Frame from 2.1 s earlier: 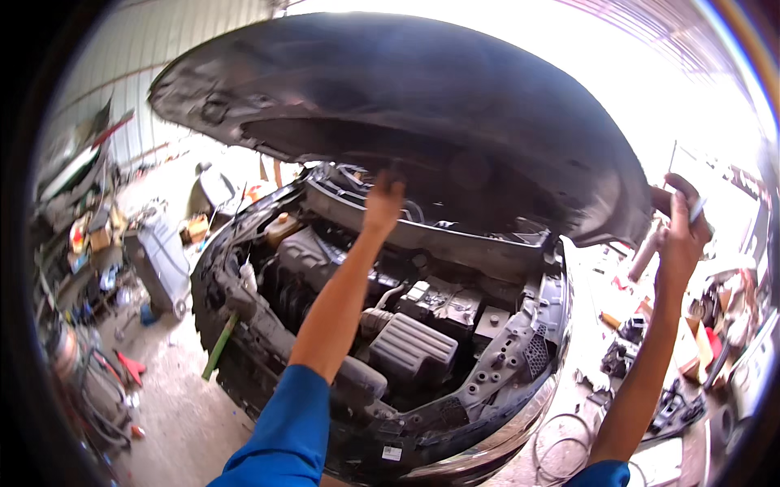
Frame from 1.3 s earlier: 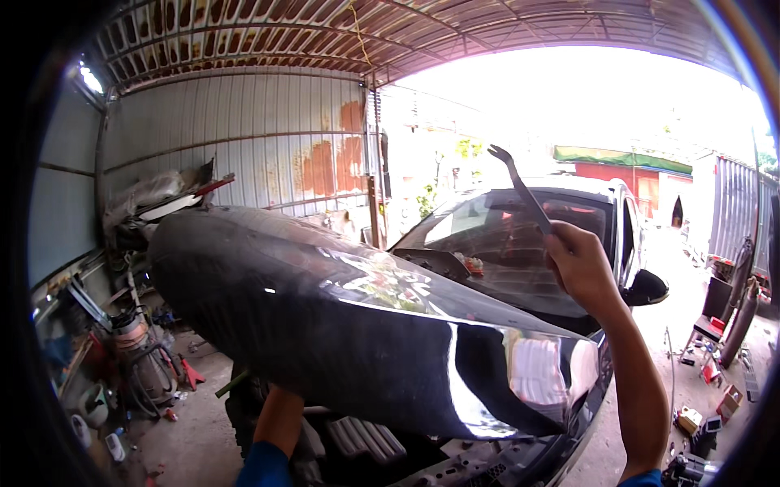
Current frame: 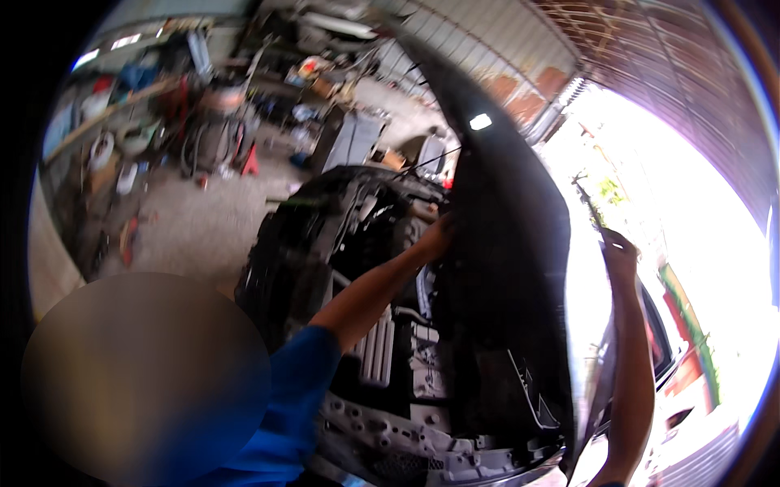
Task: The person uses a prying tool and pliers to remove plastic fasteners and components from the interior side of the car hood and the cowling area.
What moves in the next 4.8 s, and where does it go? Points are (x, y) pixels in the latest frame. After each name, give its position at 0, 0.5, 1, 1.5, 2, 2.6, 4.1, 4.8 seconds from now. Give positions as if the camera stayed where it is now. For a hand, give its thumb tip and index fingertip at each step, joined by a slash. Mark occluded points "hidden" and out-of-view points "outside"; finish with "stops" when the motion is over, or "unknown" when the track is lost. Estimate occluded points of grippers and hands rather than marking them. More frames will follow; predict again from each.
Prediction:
flat metal pry bar: (595, 213) (544, 326) outside (384, 395) (316, 303) (244, 285) (352, 265) (456, 309)
black T-handle socket wrench: hidden (477, 274) (461, 271) (426, 237) (351, 220) (287, 246) (368, 220) (441, 251)
left hand: (459, 227)/(459, 211) (480, 241)/(485, 223) (478, 244)/(487, 233) (466, 176)/(469, 191) (386, 200)/(381, 207) (326, 238)/(317, 248) (373, 216)/(366, 225) (460, 243)/(447, 250)
right hand: (599, 246)/(606, 232) (538, 457)/(537, 453) outside/(349, 479) (362, 403)/(354, 393) (291, 299)/(298, 300) (229, 272)/(233, 280) (332, 258)/(329, 264) (438, 306)/(454, 315)

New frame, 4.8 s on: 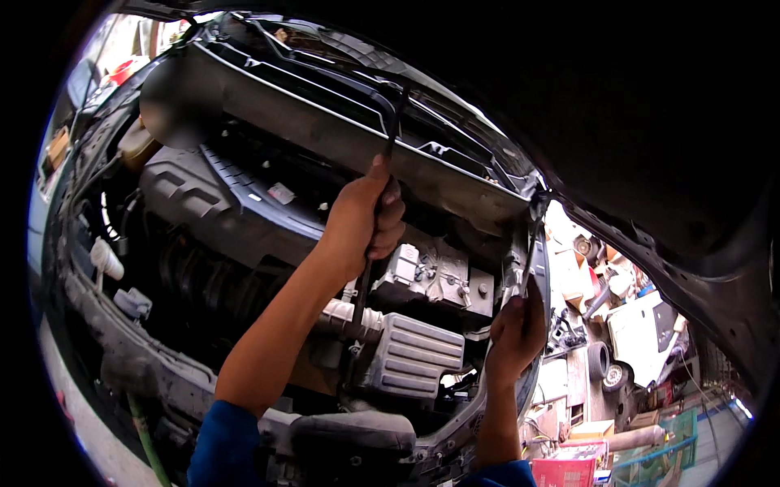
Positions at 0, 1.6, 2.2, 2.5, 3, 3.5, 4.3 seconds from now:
flat metal pry bar: (528, 274) (587, 204) (579, 188) (575, 180) (567, 168) (564, 170) (556, 169)
black T-handle socket wrench: (378, 213) (496, 174) (460, 189) (443, 191) (486, 154) (499, 129) (505, 113)
left hand: (384, 156)/(385, 199) (510, 154)/(493, 190) (469, 164)/(461, 205) (456, 164)/(444, 209) (504, 141)/(491, 155) (526, 110)/(516, 114) (560, 94)/(535, 97)
right hand: (518, 301)/(528, 278) (582, 238)/(598, 217) (633, 218)/(629, 202) (585, 232)/(606, 195) (525, 226)/(572, 186) (516, 225)/(566, 187) (508, 216)/(559, 183)

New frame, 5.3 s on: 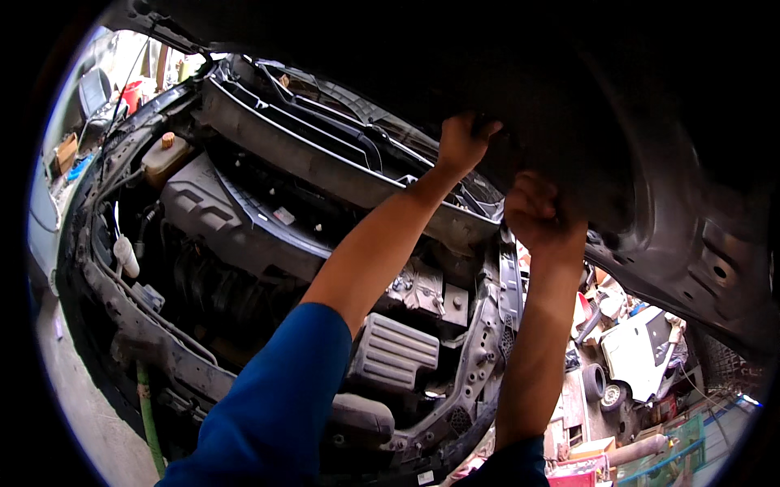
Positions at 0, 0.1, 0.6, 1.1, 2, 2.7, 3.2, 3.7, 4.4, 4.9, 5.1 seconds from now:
flat metal pry bar: (522, 164) (521, 163) (527, 146) (511, 177) (533, 149) (518, 185) (534, 171) (535, 170) (534, 173) (504, 176) (495, 172)
black T-handle socket wrench: hidden hidden hidden (433, 200) (444, 191) (444, 194) (445, 191) (447, 187) (452, 197) (454, 181) (456, 188)
left hand: (499, 125)/(482, 129) (499, 125)/(482, 131) (503, 125)/(494, 130) (498, 126)/(488, 134) (498, 131)/(488, 137) (502, 137)/(492, 142) (502, 137)/(495, 141) (498, 127)/(488, 146) (485, 121)/(473, 150) (482, 115)/(472, 148) (480, 117)/(472, 151)
right hand: (558, 174)/(545, 165) (559, 169)/(550, 159) (571, 130)/(564, 127) (520, 189)/(498, 179) (580, 132)/(582, 142) (518, 199)/(521, 193) (547, 185)/(552, 188) (545, 182)/(556, 188) (545, 177)/(553, 192) (514, 185)/(510, 196) (499, 181)/(495, 185)

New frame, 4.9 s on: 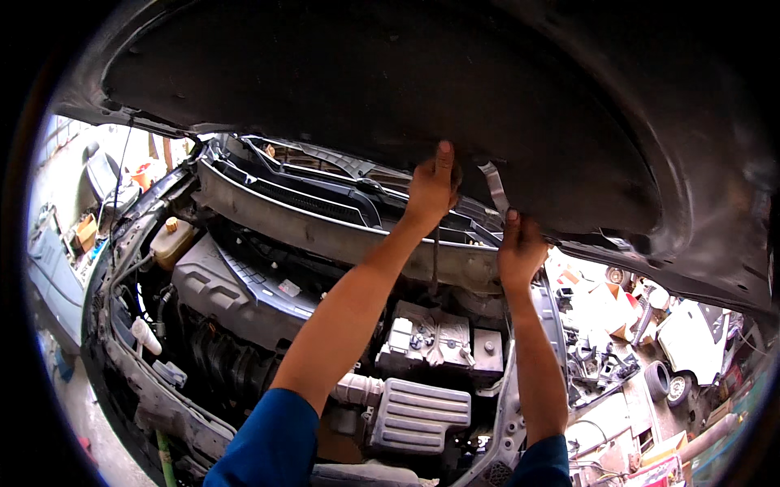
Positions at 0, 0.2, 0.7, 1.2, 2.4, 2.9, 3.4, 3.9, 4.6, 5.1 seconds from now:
flat metal pry bar: (500, 202) (490, 200) (488, 188) (489, 195) (483, 326) (455, 390) (428, 407) (463, 420) (498, 413) (485, 413)
black T-handle socket wrench: (438, 225) (442, 232) (448, 228) (443, 248) (401, 396) (409, 426) (404, 406) (468, 391) (505, 387) (500, 385)
small black plastic clip: hidden hidden hidden hidden hidden (422, 368) (407, 372) (444, 359) (409, 323) hidden
left hand: (447, 139)/(450, 181) (447, 143)/(453, 184) (449, 146)/(454, 186) (446, 150)/(445, 193) (369, 295)/(413, 309) (418, 363)/(425, 372) (409, 334)/(413, 341) (440, 354)/(441, 358) (412, 320)/(406, 314) (422, 329)/(422, 321)
right hand: (513, 210)/(513, 223) (496, 210)/(494, 215) (488, 190)/(490, 206) (489, 208)/(492, 234) (484, 331)/(503, 348) (470, 392)/(474, 396) (433, 425)/(439, 423) (451, 431)/(451, 422) (484, 421)/(489, 408) (476, 424)/(488, 406)

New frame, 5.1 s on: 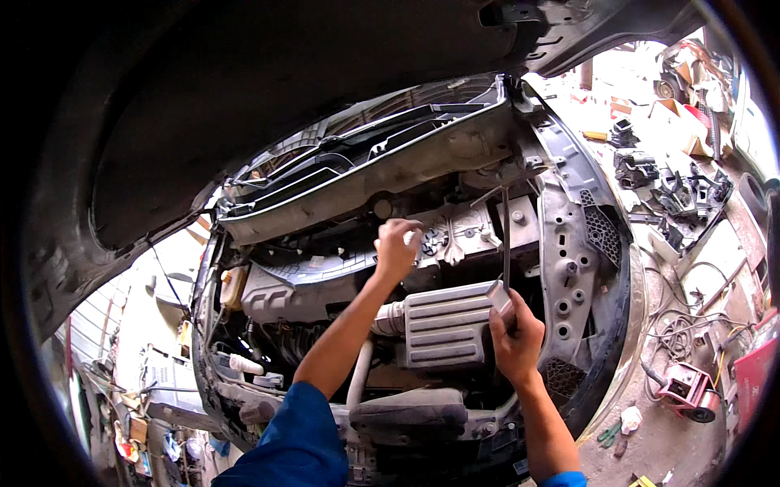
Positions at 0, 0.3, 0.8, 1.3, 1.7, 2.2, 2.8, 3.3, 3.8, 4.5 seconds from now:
flat metal pry bar: (501, 302) (460, 329) (424, 354) (408, 369) (439, 335) (498, 308) (550, 476) (651, 408) (680, 352) (603, 138)
black T-handle socket wrench: (507, 262) (478, 279) (442, 290) (323, 321) (269, 315) (221, 315) (269, 395) (509, 363) (533, 319) (516, 130)
left hand: (421, 235)/(419, 227) (442, 284)/(452, 278) (445, 313)/(457, 308) (316, 319)/(330, 324) (253, 285)/(267, 282) (211, 310)/(221, 313) (258, 394)/(278, 387) (500, 327)/(506, 331) (508, 271)/(528, 275) (515, 115)/(523, 117)
right hand: (495, 319)/(503, 292) (483, 330)/(484, 301) (454, 347)/(463, 311) (432, 369)/(436, 341) (440, 348)/(454, 322) (497, 314)/(483, 312) outside/(531, 482) (652, 430)/(619, 428) (691, 379)/(685, 347) (628, 164)/(614, 140)

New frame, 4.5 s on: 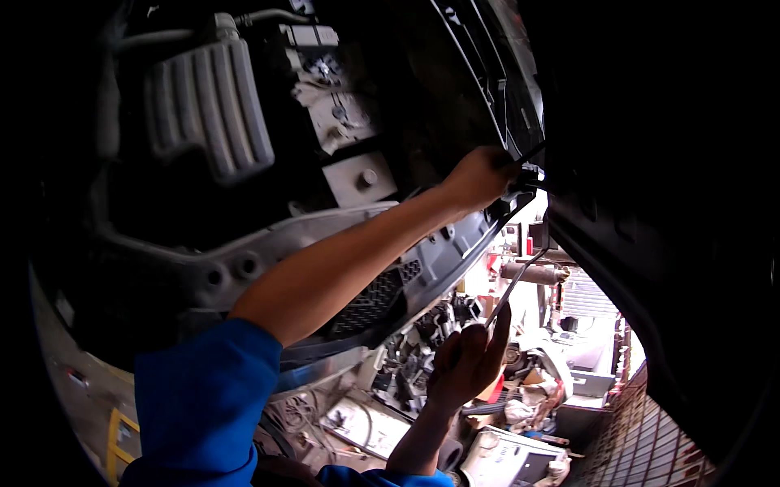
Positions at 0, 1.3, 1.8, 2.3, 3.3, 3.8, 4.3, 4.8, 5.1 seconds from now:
flat metal pry bar: (507, 293) (547, 195) (579, 197) (596, 185) (561, 186) (572, 191) hidden hidden hidden
black T-handle socket wrench: (497, 168) (507, 143) (490, 151) (485, 146) (471, 144) (491, 144) (490, 137) (482, 151) (478, 154)
left hand: (519, 167)/(516, 180) (515, 140)/(512, 147) (495, 148)/(494, 161) (491, 143)/(492, 159) (476, 143)/(476, 160) (491, 146)/(489, 164) (490, 140)/(489, 157) (490, 146)/(490, 162) (482, 147)/(485, 164)
right hand: (480, 333)/(505, 309) (530, 200)/(549, 198) (573, 205)/(571, 206) (590, 189)/(593, 199) (547, 208)/(559, 197) (560, 218)/(571, 203) (562, 199)/(563, 195) (553, 188)/(554, 186) (558, 190)/(556, 187)

